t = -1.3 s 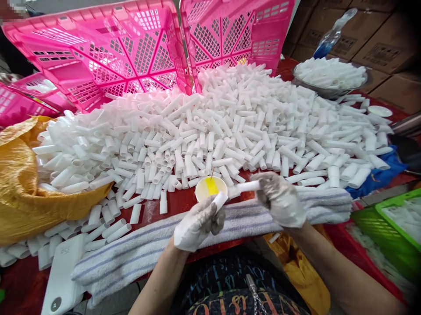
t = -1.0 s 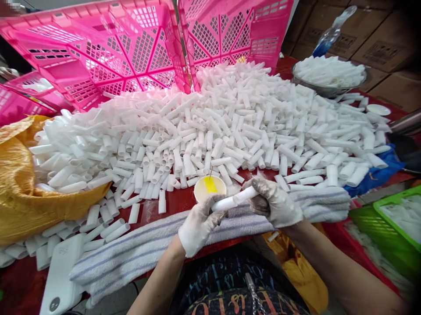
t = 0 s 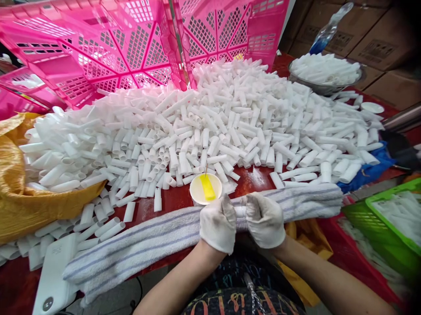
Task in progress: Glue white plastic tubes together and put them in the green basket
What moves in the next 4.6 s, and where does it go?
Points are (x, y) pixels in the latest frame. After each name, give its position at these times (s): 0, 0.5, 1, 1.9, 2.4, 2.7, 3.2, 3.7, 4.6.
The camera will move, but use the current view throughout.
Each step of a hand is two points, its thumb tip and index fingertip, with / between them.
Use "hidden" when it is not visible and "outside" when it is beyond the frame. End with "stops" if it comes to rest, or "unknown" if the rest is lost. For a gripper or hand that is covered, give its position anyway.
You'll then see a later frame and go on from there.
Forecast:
white plastic tube: (238, 214) (252, 222) hidden hidden hidden hidden hidden hidden hidden
white plastic tube: (250, 212) (264, 222) hidden hidden hidden hidden hidden hidden hidden
white plastic tube: hidden hidden hidden (171, 186) (171, 186) (174, 187) (170, 190) (180, 192) (200, 201)
white plastic tube: hidden hidden hidden hidden hidden hidden (214, 183) (213, 189) (218, 194)
left hand: (228, 198)/(232, 212) (257, 212)/(256, 220) (166, 184)/(158, 176) (170, 191)/(162, 180) (170, 185)/(165, 177) (174, 187)/(175, 182) (173, 188)/(171, 183) (185, 190)/(188, 186) (205, 204)/(203, 194)
right hand: (248, 197)/(245, 212) (275, 203)/(265, 215) (272, 177)/(281, 184) unknown

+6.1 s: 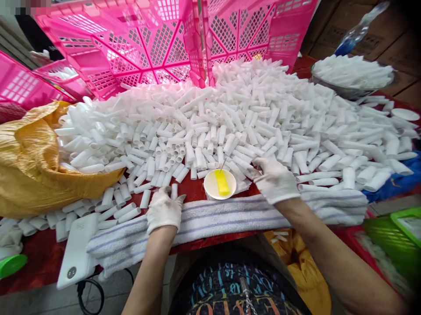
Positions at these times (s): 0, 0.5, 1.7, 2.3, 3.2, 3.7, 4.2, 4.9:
white plastic tube: (174, 191) (165, 182) (181, 184) (216, 195) (236, 222) hidden hidden hidden
white plastic tube: hidden (245, 171) (227, 188) (241, 189) (246, 223) hidden hidden hidden
white plastic tube: (145, 199) (145, 199) (145, 199) (145, 199) (145, 199) (158, 193) (171, 186) (196, 185)
white plastic tube: hidden (192, 195) (192, 195) (192, 195) (192, 195) (192, 195) (197, 187) (226, 183)
left hand: (179, 193)/(168, 189) (169, 182)/(164, 176) (176, 176)/(176, 175) (225, 198)/(218, 188) (241, 199)/(239, 227) (156, 196)/(147, 189) (174, 187)/(171, 181) (200, 183)/(200, 180)

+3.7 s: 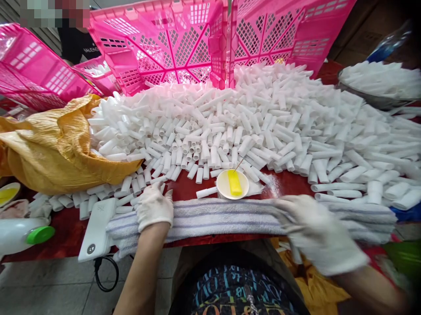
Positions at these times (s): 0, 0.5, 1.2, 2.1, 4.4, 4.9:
white plastic tube: (174, 185) (186, 180) (211, 180) (217, 190) hidden hidden
white plastic tube: (207, 192) (214, 182) (241, 183) (250, 189) hidden hidden
left hand: (171, 188)/(163, 181) (189, 181)/(186, 175) (215, 180)/(214, 177) (226, 194)/(220, 187) (200, 186)/(192, 175) (202, 190)/(202, 184)

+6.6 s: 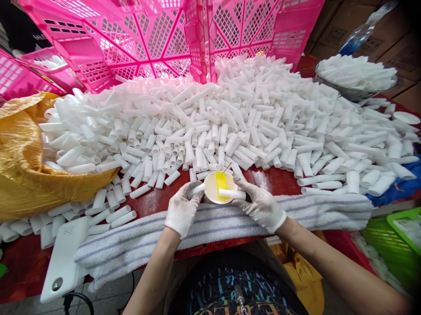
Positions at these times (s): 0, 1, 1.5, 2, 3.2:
white plastic tube: (196, 190) (241, 231) hidden hidden hidden
white plastic tube: (232, 194) (252, 233) hidden hidden hidden
white plastic tube: (172, 178) (172, 178) (173, 178) (179, 182) (197, 189)
white plastic tube: hidden hidden hidden (249, 168) (230, 193)
left hand: (205, 190)/(201, 184) (245, 207)/(242, 235) (190, 186)/(187, 178) (182, 185)/(178, 177) (203, 187)/(200, 183)
right hand: (233, 197)/(229, 184) (252, 224)/(262, 234) unknown

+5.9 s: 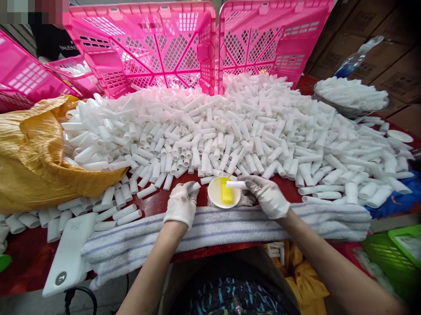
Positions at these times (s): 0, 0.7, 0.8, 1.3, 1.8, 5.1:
white plastic tube: (193, 188) (200, 190) (200, 190) (202, 194) (223, 200) hidden
white plastic tube: (237, 185) (232, 194) (233, 193) (233, 200) (245, 195) hidden
left hand: (196, 189)/(194, 183) (205, 190)/(202, 183) (207, 191)/(203, 184) (209, 194)/(206, 189) (231, 204)/(226, 196) (206, 200)/(203, 196)
right hand: (245, 178)/(239, 178) (236, 194)/(233, 193) (236, 197)/(233, 187) (236, 202)/(233, 197) (252, 190)/(248, 190) (237, 192)/(234, 186)

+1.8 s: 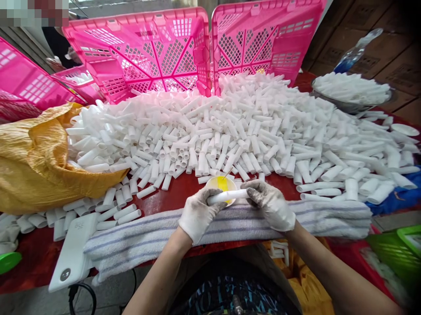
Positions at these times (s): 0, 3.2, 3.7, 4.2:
white plastic tube: hidden (199, 201) (195, 189) (199, 191)
left hand: (225, 203)/(221, 195) (201, 199)/(199, 195) (201, 188)/(201, 187) (206, 190)/(203, 185)
right hand: (245, 188)/(243, 188) (232, 191)/(230, 185) (231, 197)/(229, 190) (229, 197)/(233, 202)

